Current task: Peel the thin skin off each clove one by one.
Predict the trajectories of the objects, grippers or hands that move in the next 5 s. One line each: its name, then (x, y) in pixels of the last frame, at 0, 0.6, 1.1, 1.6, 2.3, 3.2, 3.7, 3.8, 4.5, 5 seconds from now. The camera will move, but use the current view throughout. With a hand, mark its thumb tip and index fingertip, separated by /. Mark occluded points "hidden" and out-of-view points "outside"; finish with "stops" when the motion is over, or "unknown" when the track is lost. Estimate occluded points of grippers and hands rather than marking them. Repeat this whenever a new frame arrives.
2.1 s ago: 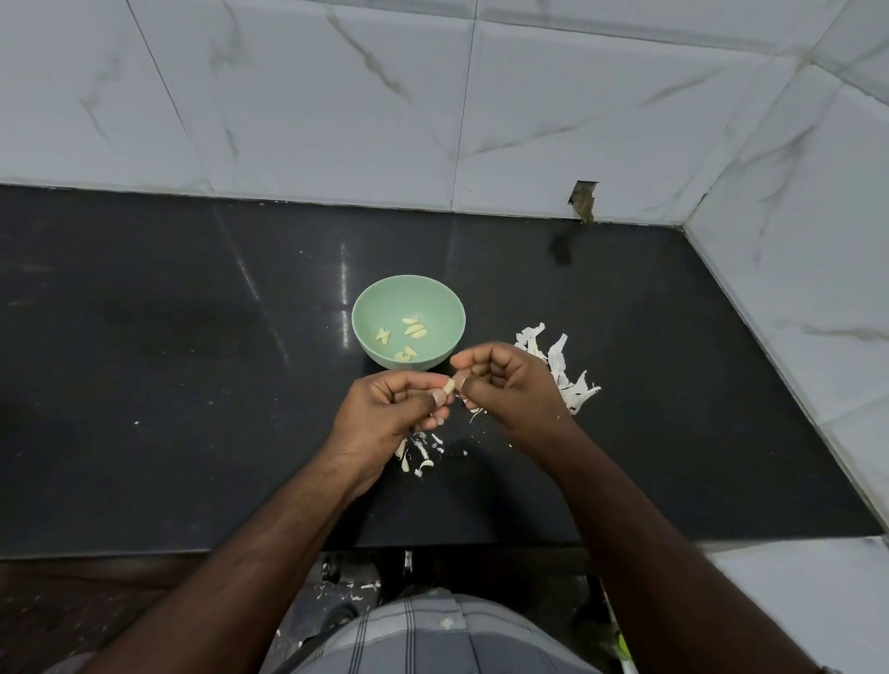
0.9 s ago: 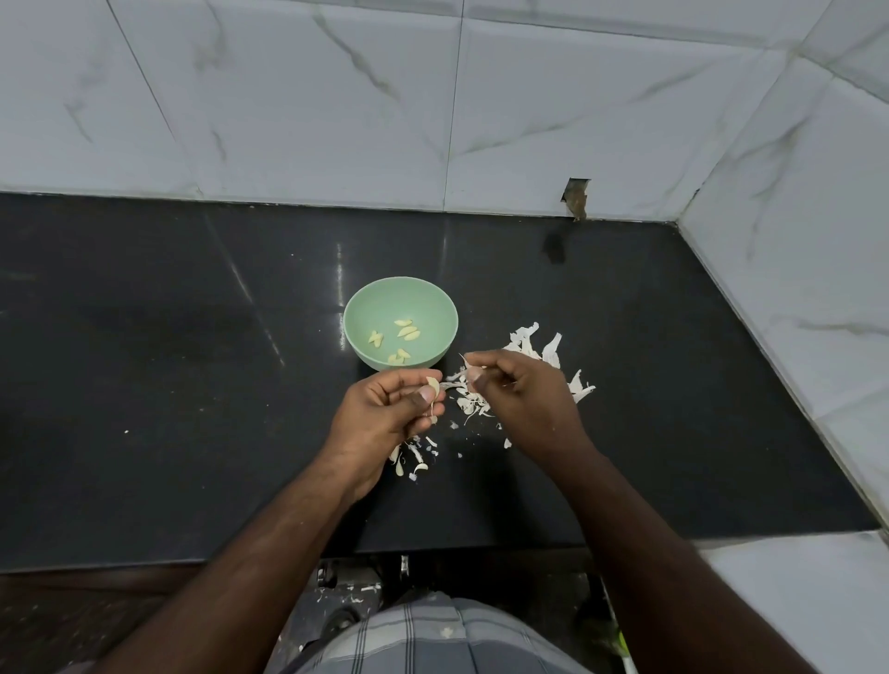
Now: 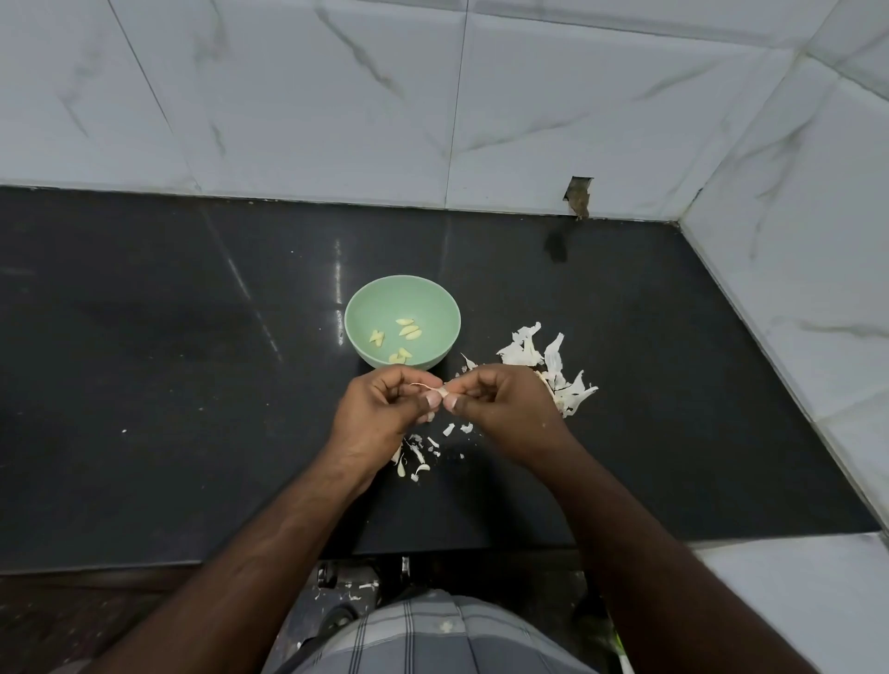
right hand: (450, 399)/(446, 397) (452, 398)/(446, 398) (457, 386)/(451, 377) (462, 393)/(459, 368) (444, 394)/(437, 380) (453, 399)/(456, 401) (488, 379)/(486, 380) (500, 377)/(487, 369) (449, 405)/(452, 411) (451, 402)/(444, 394)

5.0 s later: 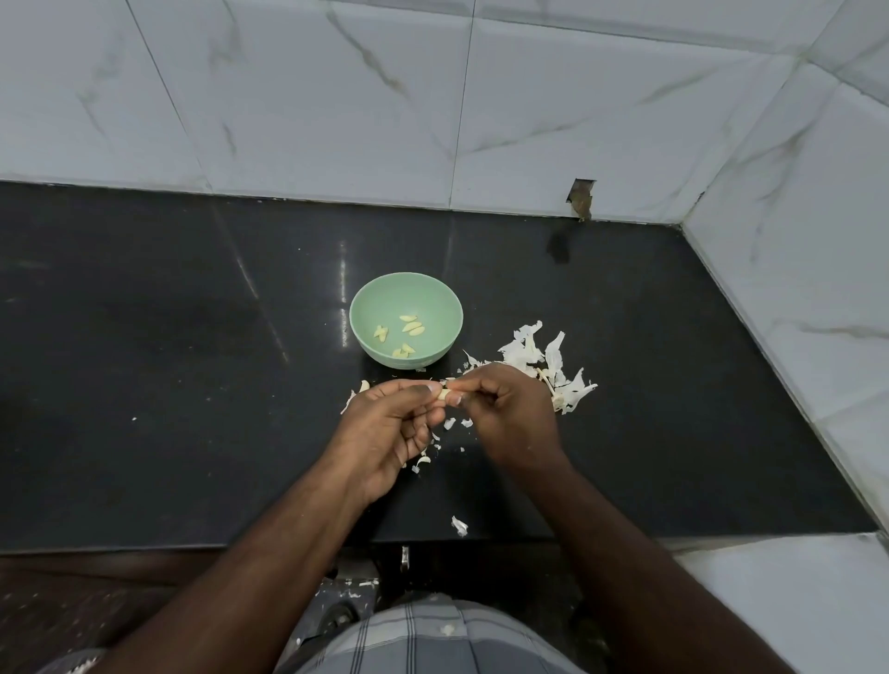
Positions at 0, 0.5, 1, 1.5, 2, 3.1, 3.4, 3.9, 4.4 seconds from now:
small garlic clove: (443, 395) (445, 384) (432, 376) (437, 382) (436, 380) (443, 388) (443, 390) (438, 395) (404, 341)
left hand: (437, 392)/(442, 388) (439, 388)/(440, 378) (427, 376)/(427, 364) (434, 383)/(435, 368) (435, 382)/(441, 372) (435, 390)/(435, 375) (438, 388)/(438, 379) (439, 399)/(435, 389) (403, 344)/(399, 326)
right hand: (453, 395)/(446, 386) (453, 386)/(454, 379) (464, 374)/(462, 369) (439, 391)/(430, 361) (442, 385)/(441, 382) (460, 375)/(449, 360) (444, 392)/(439, 379) (444, 387)/(441, 384) (460, 368)/(454, 367)

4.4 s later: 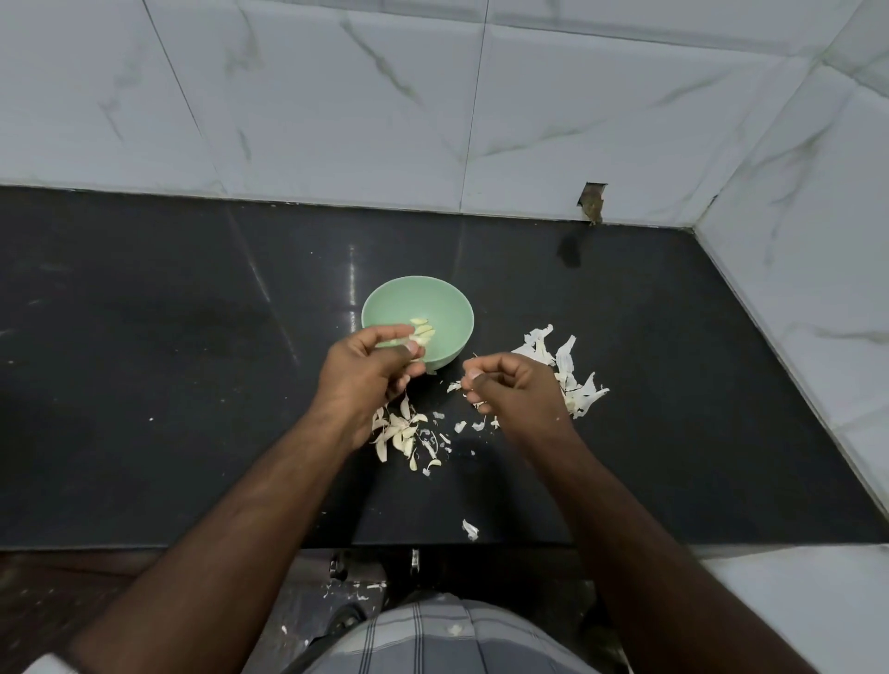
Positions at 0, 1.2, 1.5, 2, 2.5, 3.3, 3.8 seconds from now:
left hand: (415, 347)/(411, 329) (420, 409)/(428, 400) (410, 399)/(419, 390) (400, 350)/(411, 379) (401, 356)/(409, 379) (370, 391)/(375, 383) (366, 405)/(371, 391)
right hand: (472, 372)/(465, 371) (470, 421)/(469, 409) (479, 406)/(474, 394) (452, 372)/(420, 355) (447, 370)/(421, 355) (435, 398)/(418, 387) (415, 416)/(409, 408)

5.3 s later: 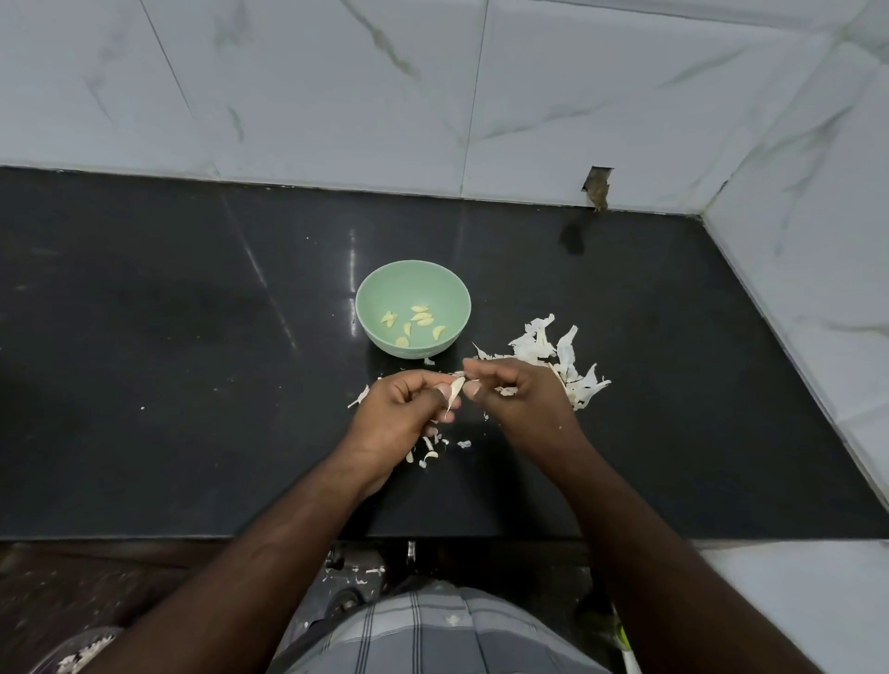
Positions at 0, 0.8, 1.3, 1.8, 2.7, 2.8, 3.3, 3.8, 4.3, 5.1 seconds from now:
slender garlic clove: (456, 389) (454, 377) (452, 377) (446, 382) (449, 397) (451, 396) (447, 393) (447, 392) (441, 386) (425, 390)
left hand: (443, 390)/(459, 388) (445, 381)/(438, 396) (443, 385)/(444, 378) (444, 385)/(446, 378) (443, 395)/(453, 398) (444, 397)/(455, 401) (439, 394)/(454, 398) (438, 392)/(449, 393) (433, 384)/(450, 382) (415, 382)/(429, 379)
right hand: (470, 387)/(464, 367) (448, 384)/(450, 366) (444, 384)/(450, 375) (454, 371)/(450, 381) (464, 382)/(458, 393) (466, 383)/(457, 393) (486, 383)/(481, 369) (460, 386)/(453, 370) (466, 387)/(458, 362) (490, 375)/(478, 360)

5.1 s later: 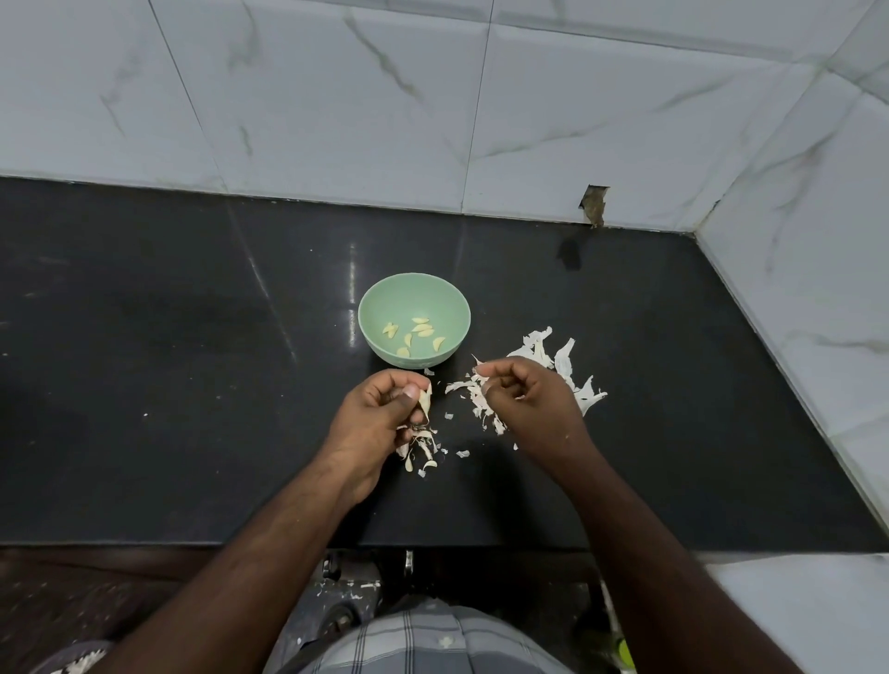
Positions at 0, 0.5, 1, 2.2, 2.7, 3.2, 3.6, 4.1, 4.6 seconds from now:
slender garlic clove: (425, 399) (440, 399) (441, 399) (444, 397) (457, 401) (452, 404) (449, 396) (448, 387) (438, 315)
left hand: (416, 391)/(429, 388) (434, 403)/(439, 388) (436, 404)/(440, 395) (432, 399)/(439, 392) (436, 412)/(442, 398) (450, 407)/(455, 414) (443, 394)/(452, 410) (429, 378)/(431, 414) (368, 403)/(377, 392)
right hand: (489, 385)/(478, 371) (450, 407)/(449, 410) (455, 403)/(456, 410) (452, 401)/(443, 386) (455, 409)/(449, 396) (456, 400)/(454, 392) (459, 400)/(443, 367) (459, 386)/(453, 377) (437, 312)/(436, 301)

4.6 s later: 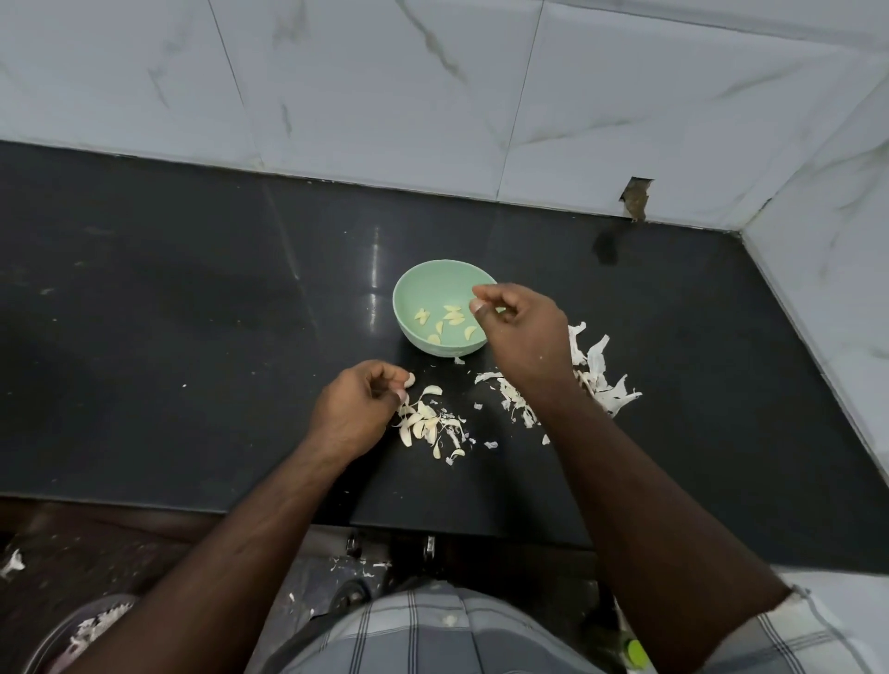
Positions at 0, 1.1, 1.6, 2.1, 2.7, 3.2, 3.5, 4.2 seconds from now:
slender garlic clove: (475, 304) (453, 328) stops
garlic clove with thin stem: (408, 381) (447, 378) (479, 379) (473, 383) (477, 383) (475, 378) (473, 378) (477, 386)
left hand: (400, 388)/(409, 378) (437, 384)/(444, 385) (466, 375)/(466, 378) (471, 381)/(475, 377) (469, 379)/(477, 379) (473, 385)/(477, 370) (468, 385)/(468, 359) (470, 386)/(480, 377)
right hand: (476, 301)/(475, 290) (451, 388)/(449, 365) (475, 382)/(473, 370) (473, 389)/(465, 368) (469, 389)/(468, 376) (478, 383)/(467, 368) (478, 381)/(475, 372) (488, 392)/(481, 392)

